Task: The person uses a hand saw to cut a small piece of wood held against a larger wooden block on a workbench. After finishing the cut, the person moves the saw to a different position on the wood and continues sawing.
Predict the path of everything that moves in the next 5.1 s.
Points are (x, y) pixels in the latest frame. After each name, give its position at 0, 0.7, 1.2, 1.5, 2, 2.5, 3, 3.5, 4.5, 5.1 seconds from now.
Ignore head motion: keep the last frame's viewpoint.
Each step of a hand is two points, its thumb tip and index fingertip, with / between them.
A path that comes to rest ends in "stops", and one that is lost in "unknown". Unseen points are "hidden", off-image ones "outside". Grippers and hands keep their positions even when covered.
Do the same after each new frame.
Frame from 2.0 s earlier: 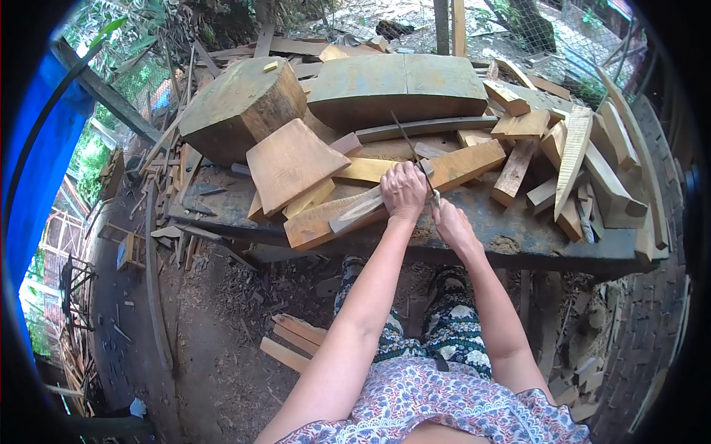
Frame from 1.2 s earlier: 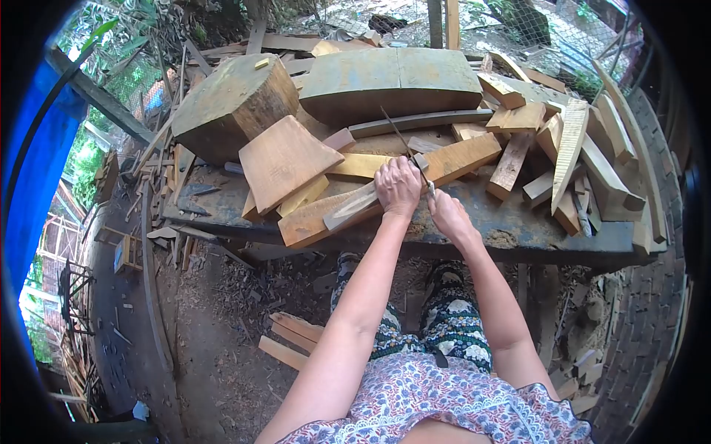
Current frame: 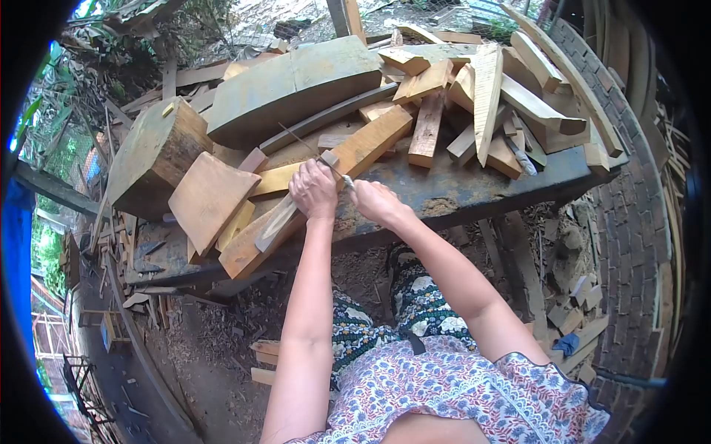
hand saw with narrow dark blade: (320, 157) (331, 166) (333, 164) (311, 150) (314, 158) (318, 163) (323, 168) (326, 168) (419, 202) (398, 215)
small pale wooden strip: (295, 201) (295, 200) (296, 204) (295, 202) (295, 199) (292, 201) (292, 201) (291, 202) (291, 207) (278, 186)
left hand: (318, 163)/(313, 165) (318, 164)/(313, 166) (319, 168)/(317, 173) (318, 165)/(314, 168) (317, 168)/(308, 168) (320, 172)/(313, 173) (317, 173)/(309, 172) (316, 173)/(310, 174) (313, 186)/(305, 173) (301, 175)/(286, 155)
right hand: (352, 192)/(359, 196) (362, 199)/(366, 204) (350, 191)/(357, 197) (339, 181)/(351, 186) (343, 189)/(358, 199) (348, 194)/(362, 204) (354, 200)/(365, 208) (353, 200)/(365, 207) (429, 256)/(423, 258) (418, 270)/(409, 272)

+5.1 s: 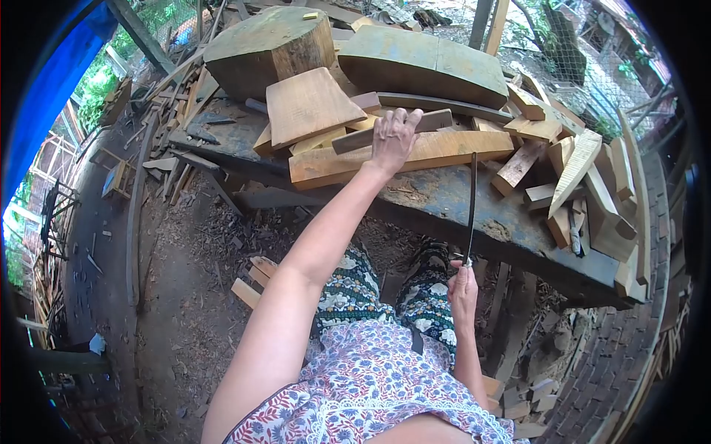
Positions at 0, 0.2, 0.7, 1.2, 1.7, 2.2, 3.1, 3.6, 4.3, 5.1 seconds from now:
hand saw with narrow dark blade: (472, 213) (462, 213) (477, 174) (450, 167) (442, 150) (441, 143) (431, 123) (430, 121) (438, 139) (430, 121)
small pale wooden strip: (392, 130) (394, 143) (393, 151) stops
left hand: (415, 134)/(416, 110) (420, 149)/(425, 129) (425, 146)/(420, 139) (429, 135)/(421, 136) stops
right hand: (463, 266)/(451, 266) (455, 267)/(448, 264) (472, 229)/(469, 223) (460, 213)/(465, 213) (453, 193)/(459, 197) (451, 183)/(456, 189) (443, 160)/(449, 165) (441, 156)/(448, 163) (450, 181)/(457, 187) (442, 157)/(448, 162)

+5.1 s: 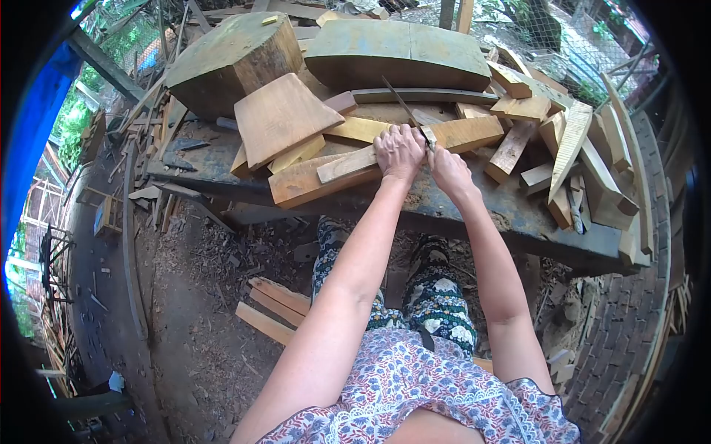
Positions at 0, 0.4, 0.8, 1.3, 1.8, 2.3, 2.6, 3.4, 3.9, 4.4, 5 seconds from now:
hand saw with narrow dark blade: (412, 117) (417, 124) (421, 132) (420, 130) (418, 125) (418, 125) (413, 120) (413, 114) stops
right hand: (429, 154)/(437, 158) (439, 164)/(444, 168) (440, 171)/(446, 177) (439, 170)/(447, 175) (436, 167)/(442, 171) (435, 166)/(443, 171) (434, 159)/(441, 163) (430, 159)/(437, 163) (430, 157)/(437, 161) stops

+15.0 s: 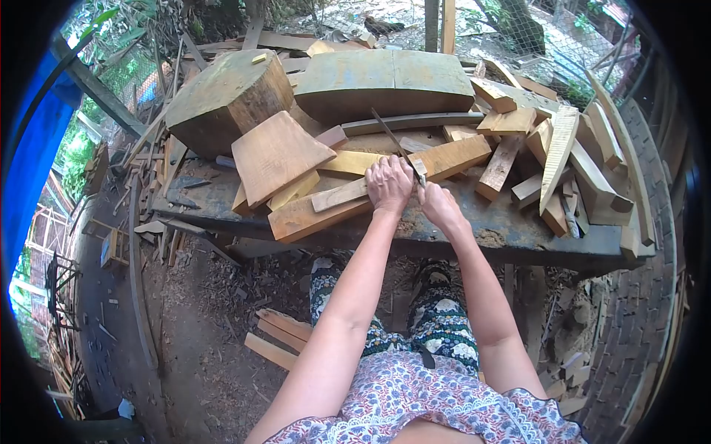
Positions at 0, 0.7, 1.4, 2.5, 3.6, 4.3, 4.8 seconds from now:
hand saw with narrow dark blade: (401, 150) (401, 144) (403, 142) (416, 136) (401, 141) (398, 142) (402, 151)

